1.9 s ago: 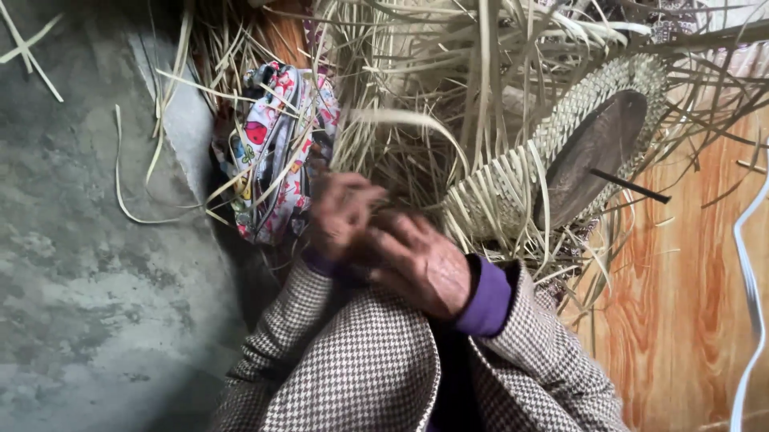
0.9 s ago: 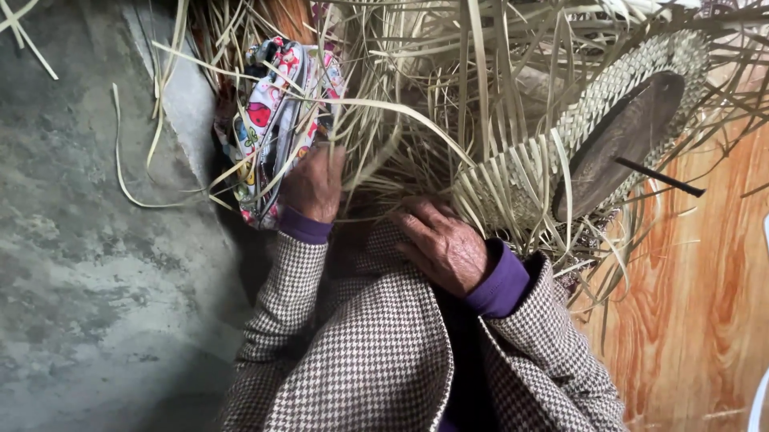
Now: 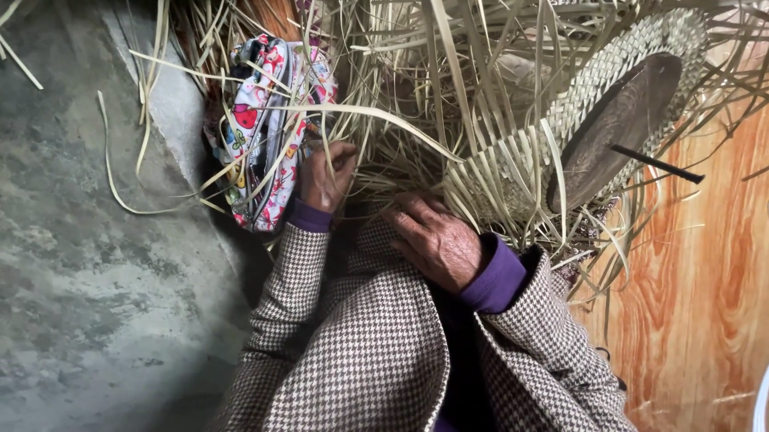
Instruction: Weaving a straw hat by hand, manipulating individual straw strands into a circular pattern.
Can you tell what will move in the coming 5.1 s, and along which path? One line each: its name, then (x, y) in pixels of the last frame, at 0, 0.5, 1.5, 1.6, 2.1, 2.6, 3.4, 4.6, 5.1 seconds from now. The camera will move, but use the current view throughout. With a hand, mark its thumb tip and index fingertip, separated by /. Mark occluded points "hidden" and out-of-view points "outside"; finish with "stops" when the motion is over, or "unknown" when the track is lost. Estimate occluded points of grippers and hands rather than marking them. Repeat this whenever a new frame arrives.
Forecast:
long straw strand: hidden hidden hidden hidden hidden hidden (350, 156) (511, 249) (470, 177)
left hand: (354, 158)/(357, 149) (357, 153)/(358, 149) (345, 148)/(342, 144) (346, 147)/(341, 143) (342, 143)/(343, 138) (354, 152)/(348, 148) (340, 185)/(337, 186) (238, 241)/(228, 238) (126, 147)/(122, 153)
right hand: (390, 239)/(381, 213) (390, 237)/(383, 213) (389, 238)/(385, 212) (389, 238)/(385, 212) (392, 235)/(384, 210) (391, 234)/(385, 208) (390, 234)/(386, 211) outside (743, 228)/(756, 228)

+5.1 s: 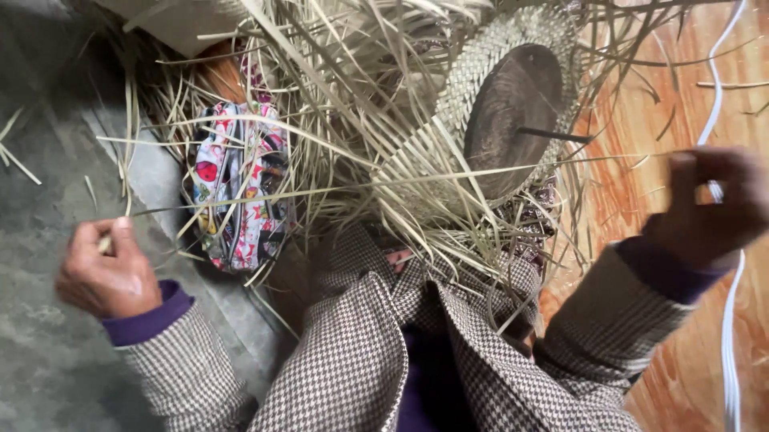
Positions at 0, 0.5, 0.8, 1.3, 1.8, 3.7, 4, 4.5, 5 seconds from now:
long straw strand: (408, 180) (362, 234) (303, 218) (392, 203) (483, 208) (365, 267) (388, 241) (404, 178) (435, 197)
left hand: (119, 225)/(116, 231) (378, 239)/(373, 217) (145, 214)/(152, 208) (286, 222)/(276, 208) (366, 238)/(361, 226) (355, 187)/(357, 173) (402, 163)/(403, 155) (375, 167)/(362, 173) (342, 229)/(346, 247)
right hand: (675, 166)/(683, 162) (373, 225)/(384, 227) (393, 195)/(408, 188) (454, 207)/(440, 200) (380, 245)/(378, 235) (407, 283)/(380, 258) (381, 255)/(374, 221) (451, 192)/(444, 196) (506, 152)/(497, 155)

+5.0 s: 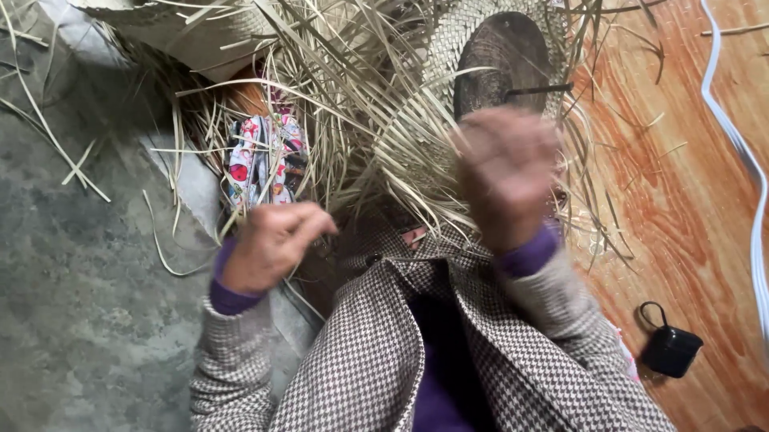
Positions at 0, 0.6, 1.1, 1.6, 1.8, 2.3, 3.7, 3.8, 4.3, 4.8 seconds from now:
long straw strand: (402, 180) (361, 223) (263, 207) (406, 193) (420, 206) (528, 191) (474, 236) (471, 230) (472, 248) (479, 248)
left hand: (325, 217)/(332, 234) (244, 309)/(257, 298) unknown
right hand: (463, 131)/(451, 133) (404, 193)/(409, 212) (480, 134)/(480, 147) (422, 197)/(430, 210) (433, 205)/(443, 220) (529, 115)/(523, 126) (433, 133)/(437, 139) (425, 141)/(429, 144) (414, 147)/(420, 143) (437, 129)/(441, 136)

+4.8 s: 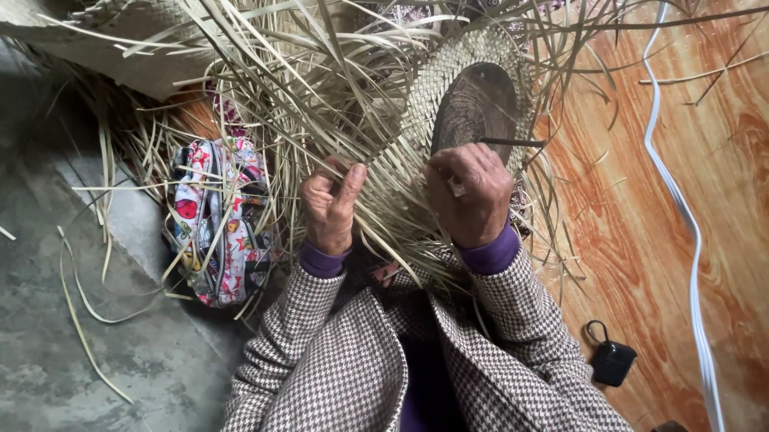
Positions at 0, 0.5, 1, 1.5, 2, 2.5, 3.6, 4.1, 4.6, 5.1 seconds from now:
long straw strand: (469, 282) (464, 281) (459, 274) (439, 243) (476, 264) (393, 147) (466, 96) (400, 128) (478, 123) hidden
left hand: (360, 165)/(362, 179) (360, 166)/(361, 178) (361, 167)/(362, 180) (362, 166)/(363, 179) (360, 165)/(361, 178) (360, 170)/(360, 178) (345, 195)/(342, 197) (348, 190)/(345, 199) (350, 182)/(348, 193) (355, 182)/(353, 195)
right hand: (426, 161)/(431, 168) (422, 150)/(427, 151) (411, 157)/(415, 159) (402, 164)/(396, 163) (469, 114)/(464, 94) (411, 133)/(409, 132) unknown

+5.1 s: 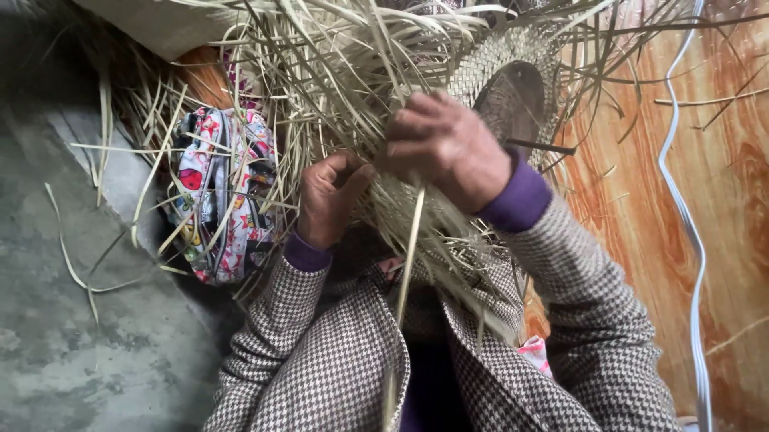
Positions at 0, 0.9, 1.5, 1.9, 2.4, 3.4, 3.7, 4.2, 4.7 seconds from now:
left hand: (373, 167)/(369, 180) (375, 169)/(369, 176) (371, 180)/(370, 181) (375, 177)/(375, 175) (387, 178)/(383, 172) (376, 164)/(374, 170) (375, 163)/(377, 173) (377, 171)/(381, 162) (378, 159)/(380, 158)
right hand: (383, 156)/(395, 164) (377, 170)/(375, 166) (375, 154)/(378, 148) (371, 171)/(383, 160) (364, 157)/(372, 155) (366, 126)/(359, 136) (381, 167)/(381, 167) (377, 115)/(378, 124) (384, 157)/(406, 168)

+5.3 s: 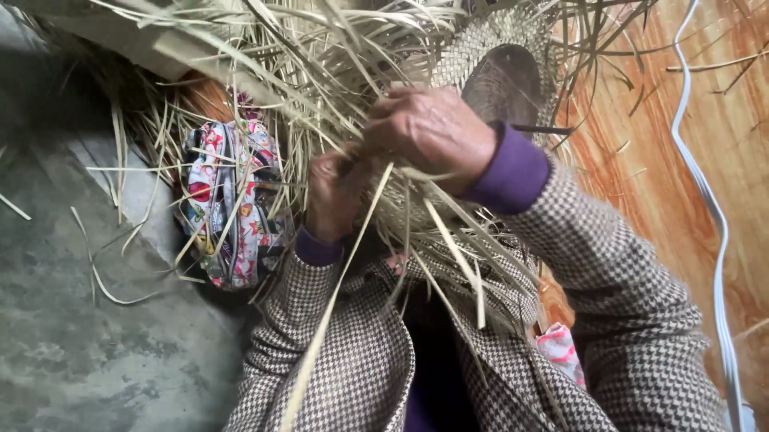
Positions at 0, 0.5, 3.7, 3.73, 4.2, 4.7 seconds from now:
left hand: (375, 160)/(377, 157) (357, 158)/(357, 159) (369, 139)/(360, 124) (375, 142)/(357, 125) (384, 143)/(387, 149) (369, 140)/(346, 132)
right hand: (373, 134)/(379, 140) (376, 159)/(387, 155) (391, 150)/(410, 160) (392, 149)/(408, 159) (378, 107)/(396, 125) (399, 136)/(398, 142)

